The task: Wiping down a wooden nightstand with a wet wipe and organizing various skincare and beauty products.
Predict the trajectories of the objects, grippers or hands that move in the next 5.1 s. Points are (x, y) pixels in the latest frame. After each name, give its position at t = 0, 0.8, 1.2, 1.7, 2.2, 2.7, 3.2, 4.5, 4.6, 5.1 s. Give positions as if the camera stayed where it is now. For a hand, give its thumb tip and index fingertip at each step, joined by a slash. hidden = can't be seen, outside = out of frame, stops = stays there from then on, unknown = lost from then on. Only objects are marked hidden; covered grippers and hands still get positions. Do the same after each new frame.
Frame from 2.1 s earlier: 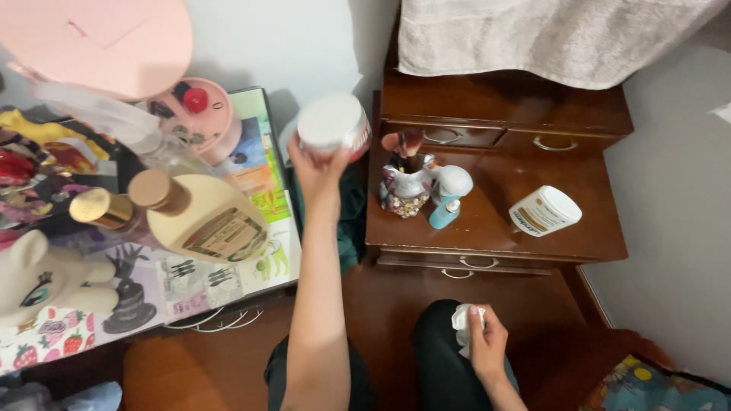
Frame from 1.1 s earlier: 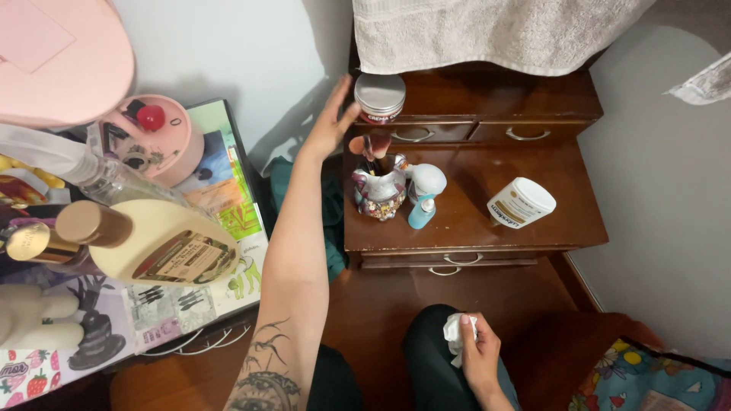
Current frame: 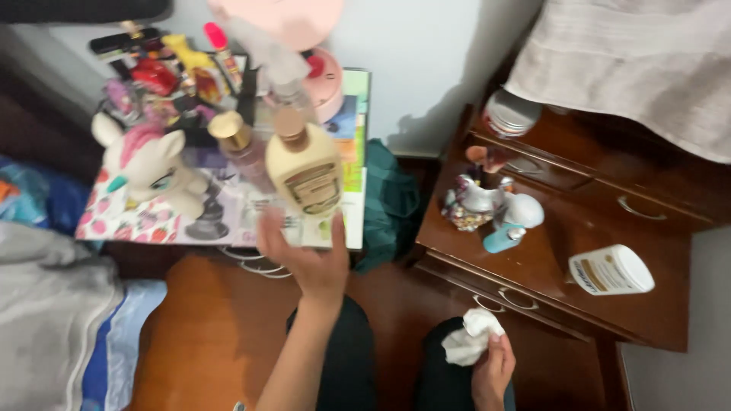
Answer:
white wet wipe: (472, 337) (514, 302) (541, 227) (585, 234) (648, 205) (523, 217) (561, 192) (551, 305) (578, 313) (560, 339)
cream lotion bottle with bronze cap: (304, 168) (413, 233) (526, 271) (525, 259) (517, 246) (503, 252) (522, 253) (639, 151) (624, 92) (575, 41)
left hand: (338, 219)/(277, 217) (416, 259)/(384, 216) (517, 309)/(492, 244) (521, 323)/(492, 218) (505, 292)/(466, 209) (495, 269)/(468, 203) (467, 271)/(491, 221) (577, 182)/(565, 123) (568, 115)/(562, 58) (551, 49)/(552, 7)
right hand: (497, 335)/(486, 323) (557, 279)/(534, 256) (533, 254)/(542, 231) (560, 222)/(554, 202) (632, 211)/(637, 185) (516, 270)/(507, 235) (525, 261)/(560, 174) (591, 276)/(549, 297) (621, 291)/(574, 303) (597, 321)/(557, 329)

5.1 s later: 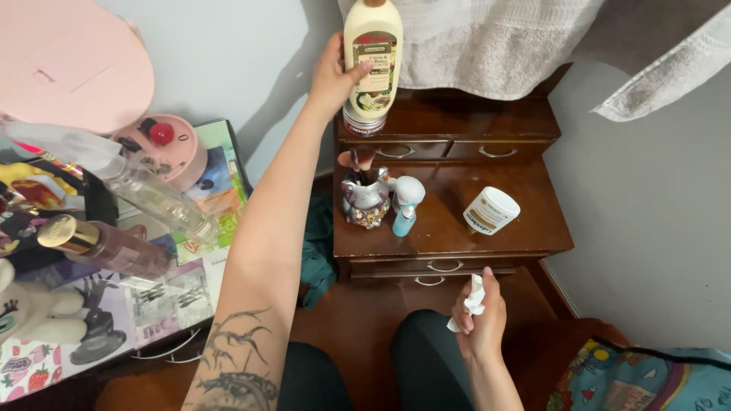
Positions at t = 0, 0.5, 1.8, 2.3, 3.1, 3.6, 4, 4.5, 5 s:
white wet wipe: (472, 300) (469, 303) (467, 290) (445, 270) (494, 244) (509, 240) (482, 215) (481, 215) (474, 231)
cream lotion bottle with bronze cap: (372, 57) (376, 57) (379, 76) stops
white Lubriderm bottle: (490, 212) (490, 212) (490, 212) (490, 212) (499, 254) (464, 213) (483, 245) (493, 259) (500, 247)
left hand: (372, 64)/(358, 32) (369, 69)/(356, 36) (359, 103)/(334, 69) (444, 274)/(439, 261) (503, 266)/(498, 225) (496, 291)/(496, 235) (465, 230)/(461, 197) (465, 257)/(464, 201) (464, 274)/(468, 223)
right hand: (492, 272)/(467, 293) (488, 277)/(464, 297) (492, 276)/(467, 272) (481, 255)/(481, 240) (464, 263)/(482, 243) (488, 252)/(498, 222) (487, 262)/(482, 233) (477, 283)/(480, 234) (475, 264)/(488, 217)

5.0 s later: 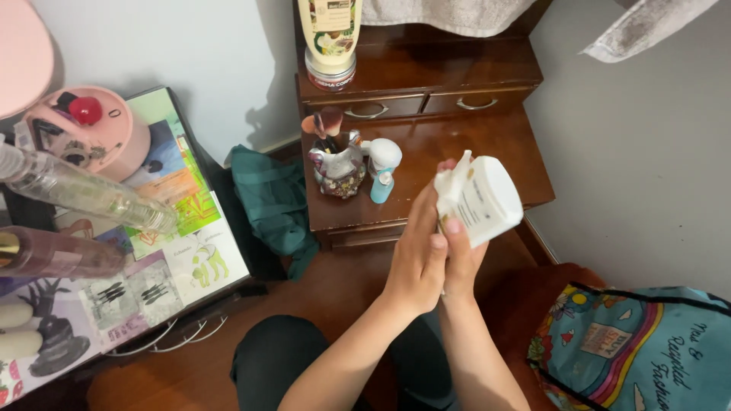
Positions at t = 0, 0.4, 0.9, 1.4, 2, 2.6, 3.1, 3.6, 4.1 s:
white wet wipe: (450, 186) (398, 223) (371, 227) (388, 219) (369, 208) (342, 189) (334, 194) (406, 222) (335, 218)
white Lubriderm bottle: (480, 202) (446, 155) (392, 37) (390, 28) (390, 23) (382, 38) stops
deodorant with round white cap: (383, 156) (383, 156) (383, 156) (383, 156) (383, 156) (383, 156) (403, 150) (418, 159) (443, 174)
left hand: (441, 236)/(444, 178) (369, 207)/(397, 234) (345, 219)/(376, 242) (369, 216)/(391, 216) (350, 204)/(370, 202) (335, 203)/(320, 203) (332, 208)/(317, 206) (417, 258)/(417, 235) (306, 201)/(335, 213)
right hand: (453, 223)/(467, 169) (467, 157)/(452, 149) (389, 42)/(400, 17) (384, 53)/(390, 38) (394, 62)/(408, 34) (400, 175)/(384, 129) (396, 158)/(395, 140) (392, 252)/(392, 234) (436, 174)/(435, 151)

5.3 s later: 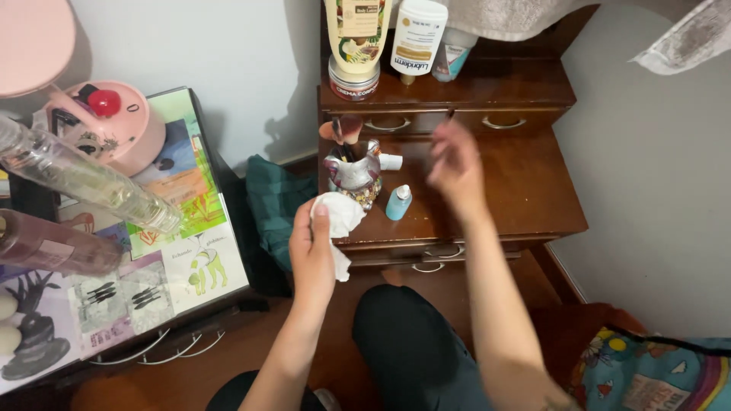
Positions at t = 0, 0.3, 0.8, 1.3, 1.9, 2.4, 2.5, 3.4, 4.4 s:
white wet wipe: (339, 221) (346, 215) (360, 226) (359, 223) (355, 226) (348, 224) (348, 249) (358, 266) (368, 227)
small blue pump bottle: (399, 203) (395, 202) (382, 247) (378, 253) (379, 252) (373, 248) (368, 255) (359, 239) (380, 242)
left hand: (315, 209)/(332, 202) (337, 209)/(335, 191) (363, 226)/(366, 205) (383, 234)/(374, 213) (387, 239)/(379, 227) (371, 224)/(368, 220) (358, 226)/(354, 225) (339, 239)/(371, 224) (353, 217)/(371, 242)
right hand: (426, 171)/(440, 132) (383, 218)/(397, 194) (377, 258)/(398, 235) (384, 266)/(377, 246) (380, 260)/(373, 247) (376, 262)/(375, 252) (388, 254)/(370, 262) (390, 251)/(367, 265) (365, 253)/(385, 228)

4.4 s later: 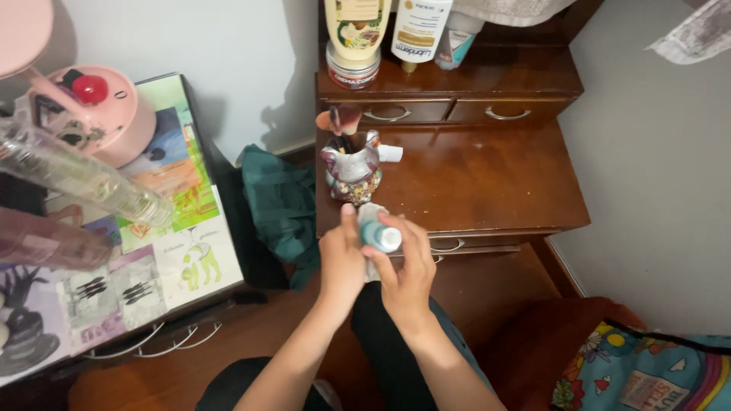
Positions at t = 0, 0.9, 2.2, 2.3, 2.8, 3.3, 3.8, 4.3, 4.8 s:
white wet wipe: (368, 219) (373, 230) (365, 226) (366, 227) (401, 212) (405, 220) (393, 213) (360, 206) (359, 215)
small blue pump bottle: (379, 235) (502, 55) (499, 46) stops
small white sunscreen bottle: (389, 153) (389, 153) (433, 166) (456, 198) (431, 199) (400, 201) (397, 240) (360, 252) (363, 231)
left hand: (352, 209)/(371, 235) (353, 207)/(371, 212) (352, 207)/(363, 202) (350, 208)/(361, 202) (414, 258)/(398, 201) (428, 279)/(404, 209) (375, 241)/(394, 202) (327, 220)/(350, 185) (363, 251)/(350, 203)
right hand: (364, 246)/(385, 220) (493, 58)/(521, 37) (440, 171)/(447, 158) (465, 180)/(463, 169) (409, 243)/(390, 216) (424, 217)/(408, 192) (412, 232)/(419, 228) (360, 269)/(375, 228) (379, 242)/(379, 213)

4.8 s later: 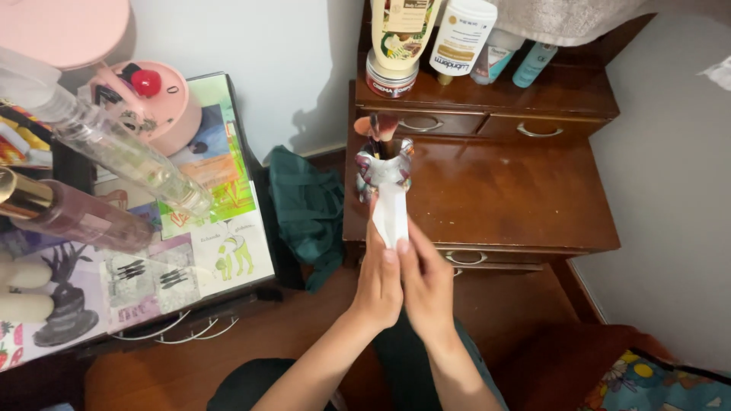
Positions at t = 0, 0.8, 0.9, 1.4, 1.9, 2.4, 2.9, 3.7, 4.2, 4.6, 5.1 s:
white wet wipe: (387, 213) (367, 226) (364, 227) (354, 224) (395, 229) (379, 246) (369, 245) (359, 227) (367, 203) (422, 231) (369, 203)
small white sunscreen bottle: (394, 228) (378, 261) (374, 261) (372, 254) (423, 216) (517, 149) (572, 71) (578, 63) stops
ceramic holder with makeup brushes: (385, 170) (385, 170) (385, 170) (385, 170) (385, 170) (385, 170) (385, 170) (387, 170) (385, 196) (401, 203) (414, 208)
left hand: (389, 249)/(378, 201) (336, 209)/(378, 237) (330, 207)/(373, 236) (314, 204)/(365, 239) (396, 240)/(390, 237) (362, 214)/(387, 250) (347, 213)/(379, 243) (340, 200)/(363, 207) (362, 209)/(333, 177) (419, 239)/(420, 205) (358, 218)/(362, 198)
right hand: (402, 242)/(404, 214) (389, 270)/(384, 258) (374, 279)/(386, 252) (371, 276)/(384, 259) (418, 236)/(411, 229) (495, 163)/(500, 152) (553, 86)/(567, 76) (371, 206)/(413, 139) (362, 213)/(418, 179) (397, 218)/(434, 193) (382, 226)/(451, 189)

